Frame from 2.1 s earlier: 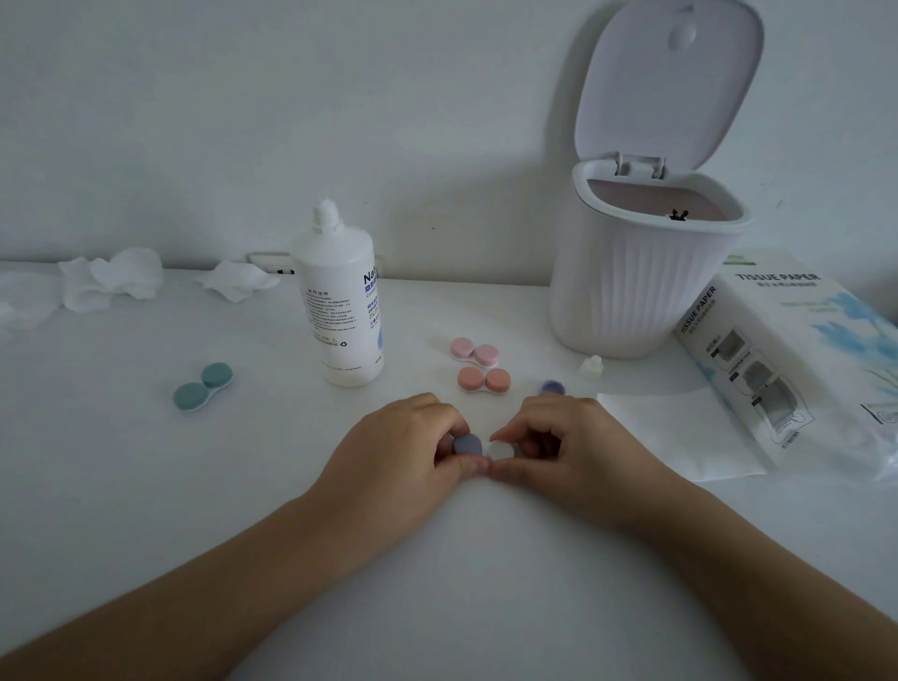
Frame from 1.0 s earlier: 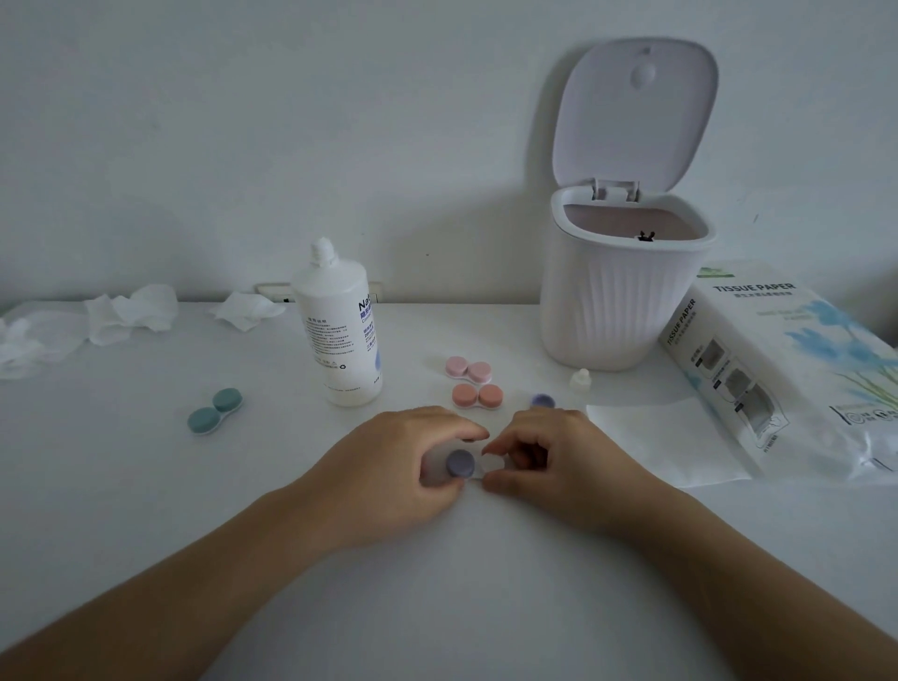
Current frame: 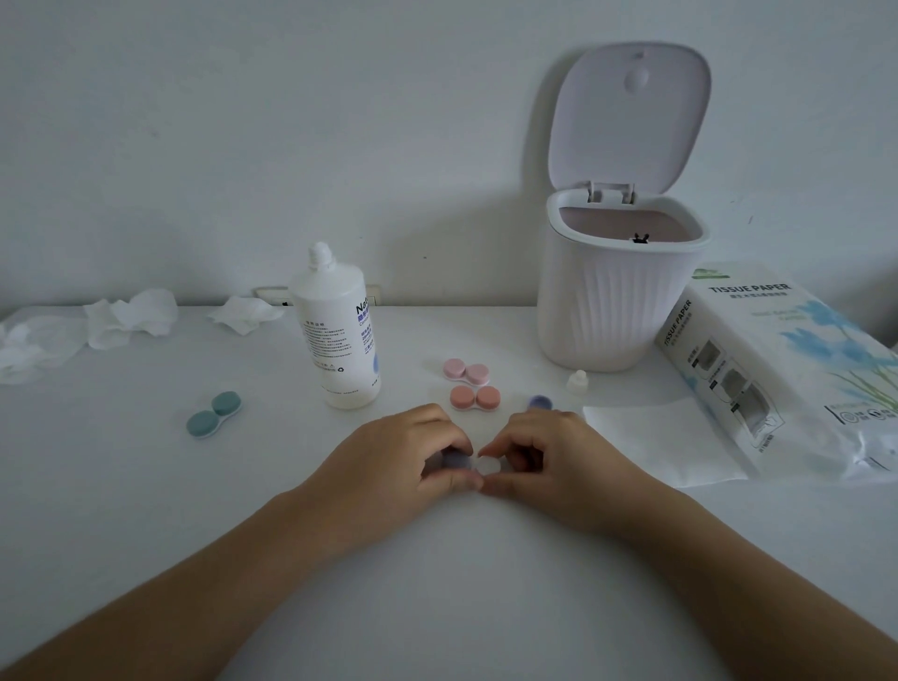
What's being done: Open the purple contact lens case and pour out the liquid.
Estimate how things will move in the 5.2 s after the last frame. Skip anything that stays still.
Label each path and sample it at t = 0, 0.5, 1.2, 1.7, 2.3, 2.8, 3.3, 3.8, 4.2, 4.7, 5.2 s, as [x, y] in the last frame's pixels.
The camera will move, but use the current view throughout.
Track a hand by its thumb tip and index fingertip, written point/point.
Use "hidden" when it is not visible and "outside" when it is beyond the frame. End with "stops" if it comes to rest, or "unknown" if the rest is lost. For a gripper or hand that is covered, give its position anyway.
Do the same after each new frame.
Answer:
white contact lens case base: [477, 466] [474, 467] [471, 469] [473, 470] [472, 471] [469, 470] [467, 457] [509, 307] [567, 177] [587, 194] [582, 194]
purple lens case cap: [456, 459] [456, 463] [421, 424] stops
white tissue sheet: [666, 442] [666, 442] [666, 442] [666, 442] [666, 442] [634, 445] [645, 432] [634, 434] stops
left hand: [483, 473]/[469, 460] [456, 474]/[482, 454] [431, 435]/[425, 421] [443, 458]/[444, 429] [462, 487]/[464, 462] [463, 492]/[463, 467] [456, 472]/[458, 458] [497, 320]/[493, 308] [563, 180]/[555, 177] [580, 185]/[586, 195] [583, 178]/[577, 191]
right hand: [476, 479]/[487, 465] [479, 478]/[492, 470] [482, 477]/[486, 462] [480, 477]/[483, 459] [475, 481]/[472, 452] [633, 428]/[653, 423] [645, 435]/[647, 445] [638, 433]/[641, 446] stops

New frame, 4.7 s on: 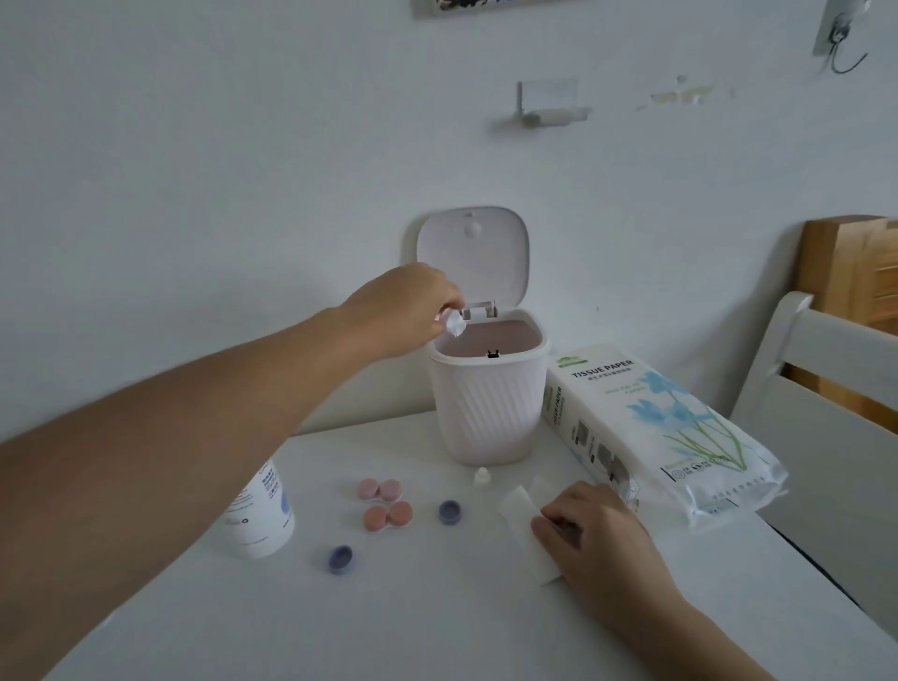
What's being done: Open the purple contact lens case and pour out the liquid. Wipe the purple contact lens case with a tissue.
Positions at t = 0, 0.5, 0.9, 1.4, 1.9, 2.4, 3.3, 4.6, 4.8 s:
white contact lens case base: [450, 320] [446, 322] [445, 323] [449, 326] [443, 310] [395, 467] [371, 503] [384, 504] [381, 499]
white tissue sheet: [530, 528] [530, 530] [530, 530] [531, 531] [534, 516] [445, 439] [387, 523] [391, 511] [389, 490]
left hand: [442, 315]/[451, 320] [443, 310]/[442, 319] [433, 306]/[434, 321] [434, 310]/[445, 322] [431, 313]/[436, 310] [380, 492]/[378, 458] [383, 514]/[374, 487] [393, 523]/[377, 501] [383, 515]/[379, 484]
right hand: [536, 522]/[546, 534] [534, 522]/[544, 536] [534, 521]/[546, 536] [535, 523]/[547, 538] [545, 509]/[549, 524] [483, 418]/[462, 431] [396, 489]/[390, 517] [403, 480]/[390, 499] [416, 467]/[398, 468]

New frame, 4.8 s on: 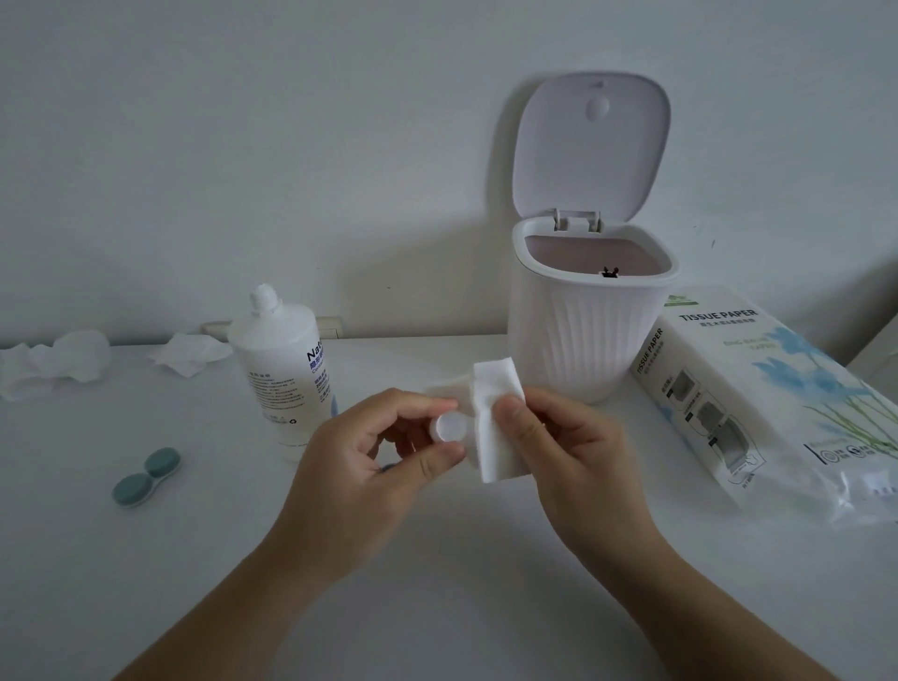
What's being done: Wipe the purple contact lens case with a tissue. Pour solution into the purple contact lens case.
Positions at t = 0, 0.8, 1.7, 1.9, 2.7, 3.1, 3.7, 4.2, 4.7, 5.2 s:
white contact lens case base: [462, 427] hidden [466, 455] [453, 448] [460, 444] [462, 454] [464, 455] [460, 424] [469, 439] [481, 423]
white tissue sheet: [491, 421] [472, 467] [495, 478] [483, 496] [593, 411] [597, 464] [620, 462] [639, 459] stops
white lens solution bottle: [285, 376] [285, 376] [285, 376] [285, 376] [285, 376] [285, 376] [285, 376] [285, 376] [287, 381] [327, 372]
left hand: [463, 446]/[459, 408] [450, 456]/[449, 447] [478, 471]/[453, 451] [455, 468]/[450, 444] [459, 463]/[445, 442] [459, 472]/[450, 445] [459, 483]/[463, 450] [302, 404]/[287, 390] [322, 409]/[284, 355] [355, 410]/[321, 319]
right hand: [506, 395]/[481, 394] [465, 435]/[451, 443] [484, 430]/[468, 459] [474, 448]/[477, 486] [609, 392]/[593, 374] [626, 465]/[593, 443] [489, 475]/[484, 436] [467, 440]/[464, 413] [472, 455]/[476, 439] [487, 439]/[485, 420]

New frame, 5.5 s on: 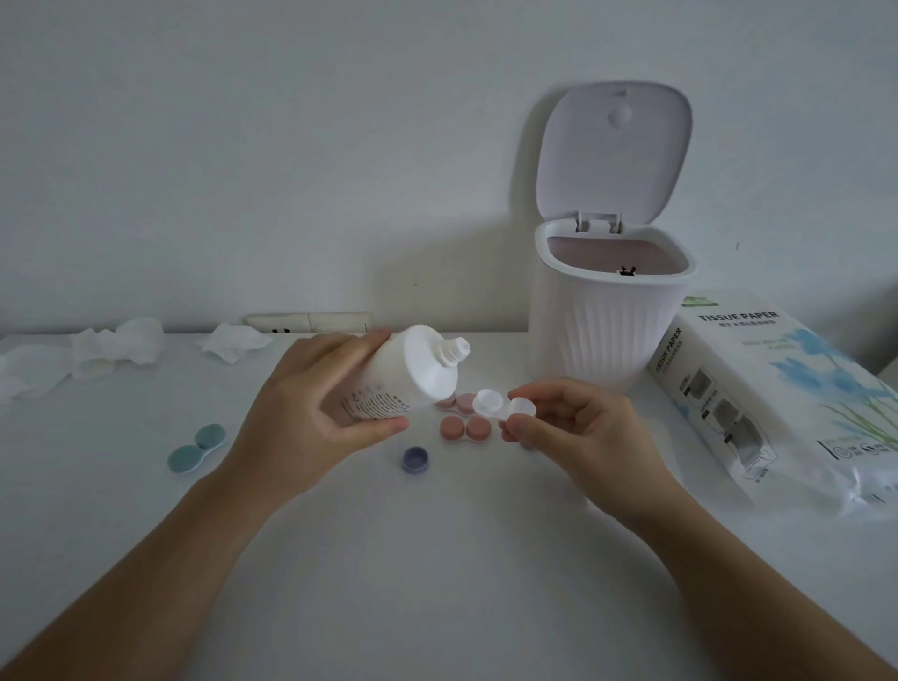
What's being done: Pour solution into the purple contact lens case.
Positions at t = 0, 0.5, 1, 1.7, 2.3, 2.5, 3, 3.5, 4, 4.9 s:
white contact lens case base: [504, 407] [497, 419] [489, 430] [486, 439] [486, 439] [486, 440] [486, 439] [487, 435] stops
white lens solution bottle: [386, 379] [390, 395] [388, 401] [388, 400] [388, 401] [388, 401] [388, 399] [388, 398] [386, 391] [385, 401]
left hand: [402, 420]/[382, 335] [387, 424]/[377, 354] [380, 421]/[382, 358] [378, 415]/[380, 358] [376, 412]/[381, 357] [377, 413]/[382, 358] [379, 409]/[382, 357] [376, 413]/[381, 356] [378, 423]/[376, 354] [385, 432]/[381, 367]
right hand: [511, 422]/[508, 400] [498, 434]/[499, 412] [493, 441]/[491, 417] [491, 450]/[487, 430] [491, 449]/[486, 432] [491, 449]/[485, 431] [491, 447]/[486, 431] [494, 445]/[491, 429] [494, 434]/[494, 416] [494, 437]/[493, 420]

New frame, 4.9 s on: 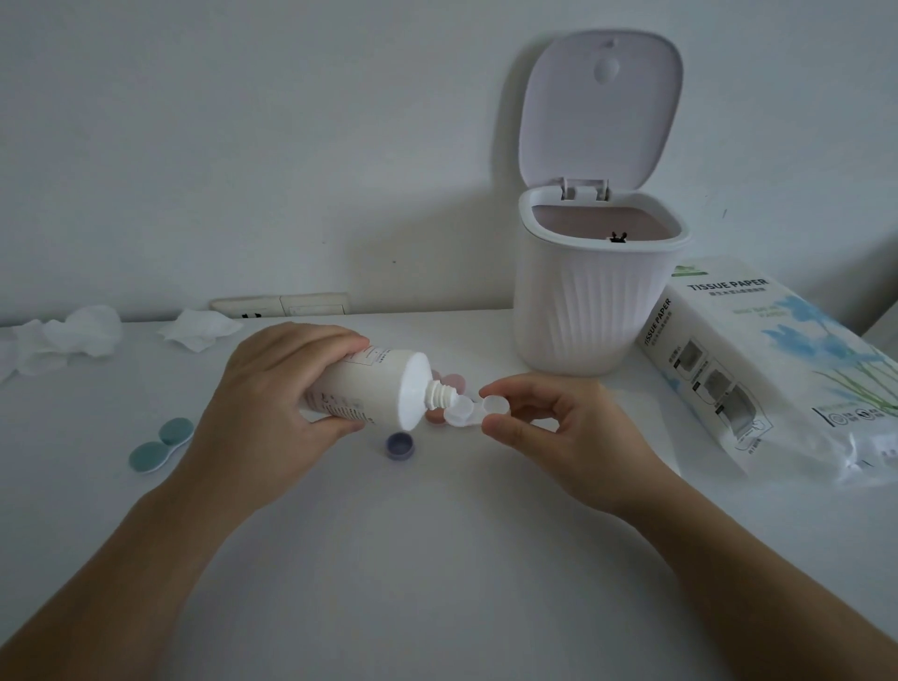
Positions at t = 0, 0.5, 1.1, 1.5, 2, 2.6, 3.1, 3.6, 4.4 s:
white contact lens case base: [476, 410] [475, 418] [474, 418] [476, 412] [479, 420] [489, 457] [487, 469] [462, 476] [468, 452]
white lens solution bottle: [365, 386] [369, 388] [369, 388] [369, 385] [346, 370] [343, 369] [346, 370] [348, 370] [357, 377]
left hand: [365, 419]/[358, 350] [359, 411]/[360, 343] [358, 413]/[361, 343] [369, 422]/[357, 345] [367, 415]/[338, 335] [368, 419]/[337, 338] [367, 420]/[340, 343] [367, 423]/[342, 341] [368, 427]/[352, 346]
right hand: [481, 418]/[480, 401] [480, 426]/[473, 407] [480, 427]/[474, 407] [483, 422]/[477, 396] [489, 427]/[485, 410] [492, 466]/[502, 451] [475, 497]/[508, 477] [466, 493]/[470, 477] [476, 466]/[484, 446]

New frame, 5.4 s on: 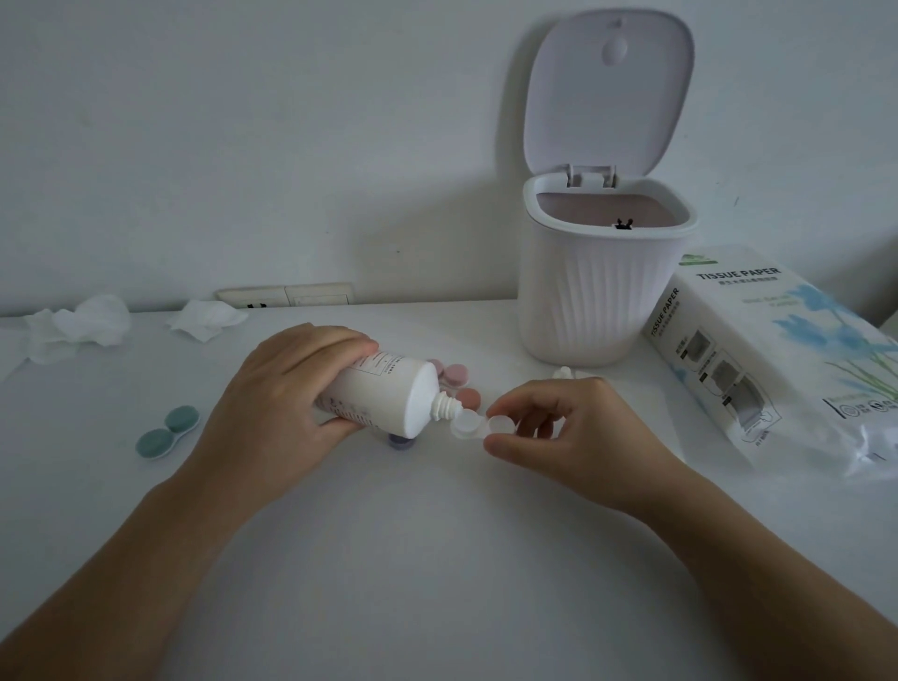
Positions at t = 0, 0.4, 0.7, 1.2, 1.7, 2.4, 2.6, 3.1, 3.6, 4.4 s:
white lens solution bottle: [373, 390] [375, 390] [375, 390] [374, 390] [375, 391] [361, 372] [356, 364] [365, 385] [371, 391] [372, 392]
left hand: [363, 415]/[364, 349] [363, 415]/[365, 348] [357, 414]/[366, 349] [361, 415]/[367, 349] [361, 415]/[366, 349] [362, 419]/[351, 334] [363, 412]/[345, 329] [364, 428]/[359, 349] [364, 426]/[367, 355] [360, 426]/[367, 356]
right hand: [489, 442]/[489, 425] [486, 448]/[485, 430] [485, 445]/[484, 429] [482, 446]/[481, 429] [483, 443]/[483, 428] [488, 435]/[487, 421] [488, 428]/[484, 412] [483, 427]/[481, 406] [480, 432]/[476, 410] [484, 431]/[473, 407]

